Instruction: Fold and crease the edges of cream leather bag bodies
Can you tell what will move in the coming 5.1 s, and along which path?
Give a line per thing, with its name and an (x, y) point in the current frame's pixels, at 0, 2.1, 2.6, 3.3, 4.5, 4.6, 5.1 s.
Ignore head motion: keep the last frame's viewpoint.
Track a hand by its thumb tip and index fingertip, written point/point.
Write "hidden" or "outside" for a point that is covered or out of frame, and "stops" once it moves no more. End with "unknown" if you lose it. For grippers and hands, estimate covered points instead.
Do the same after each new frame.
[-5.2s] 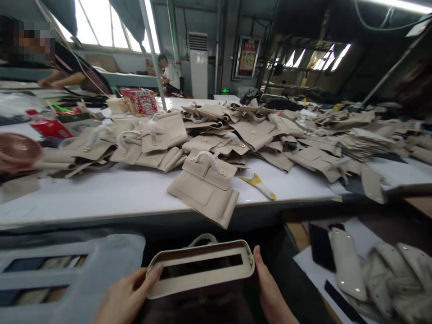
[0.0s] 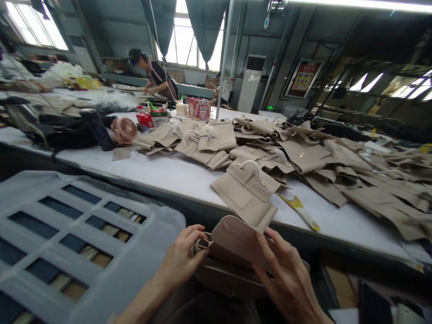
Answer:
cream leather bag body with open bottom: (233, 277) (233, 275) (235, 274) (236, 276) (237, 274) (237, 273) (241, 267)
cream base panel with divider insert: (236, 243) (241, 261) (244, 261) (245, 263) (245, 261) stops
left hand: (206, 249)/(208, 245) (189, 242)/(205, 236) (200, 236)/(203, 250) (199, 237)/(205, 245) (199, 240)/(208, 243) (199, 241)/(208, 243) (202, 241)/(206, 236)
right hand: (264, 258)/(261, 235) (214, 266)/(204, 250) (217, 263)/(207, 252) (223, 263)/(210, 253) (218, 265)/(206, 251) stops

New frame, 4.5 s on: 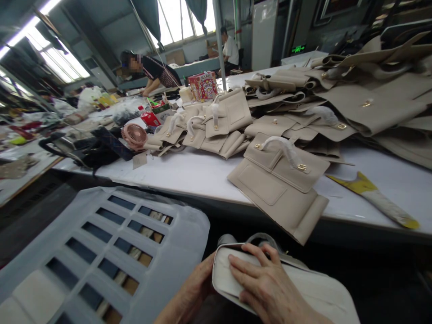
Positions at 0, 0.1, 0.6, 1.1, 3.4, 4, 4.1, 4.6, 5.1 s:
cream leather bag body with open bottom: (273, 302) (273, 300) (279, 289) (279, 297) (277, 292) (261, 279) (259, 275) (270, 282) (269, 275)
cream base panel with divider insert: (283, 288) (283, 287) (285, 283) (285, 288) (278, 290) (265, 288) (263, 284) (275, 295) (275, 287)
left hand: (217, 256)/(231, 254) (218, 257)/(231, 255) (221, 257)/(228, 245) (223, 255)/(230, 242) (317, 321)/(343, 316) (322, 322)/(333, 316) (323, 323)/(330, 313) (340, 286)/(347, 296) (333, 284)/(347, 294)
right hand: (245, 292)/(227, 271) (244, 292)/(227, 271) (242, 289)/(230, 270) (237, 289)/(227, 268) unknown

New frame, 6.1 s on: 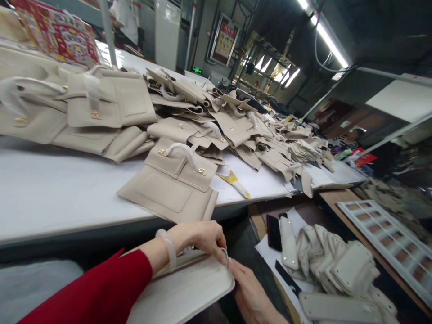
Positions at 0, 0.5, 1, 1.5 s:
cream leather bag body with open bottom: (177, 277) (170, 264) (165, 271) (173, 276)
cream base panel with divider insert: (182, 292) (182, 279) (173, 287) (177, 291)
left hand: (226, 260)/(227, 256) (195, 227)/(208, 213) (195, 225)/(212, 203) (175, 209)/(195, 198)
right hand: (228, 260)/(217, 256) (221, 257)/(213, 261) (226, 256)/(219, 245) (229, 257)/(217, 246)

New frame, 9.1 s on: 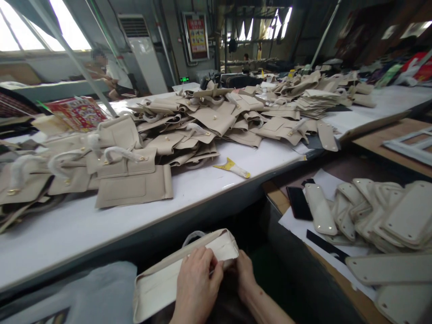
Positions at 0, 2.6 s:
left hand: (217, 261)/(216, 271) (201, 296)/(194, 278)

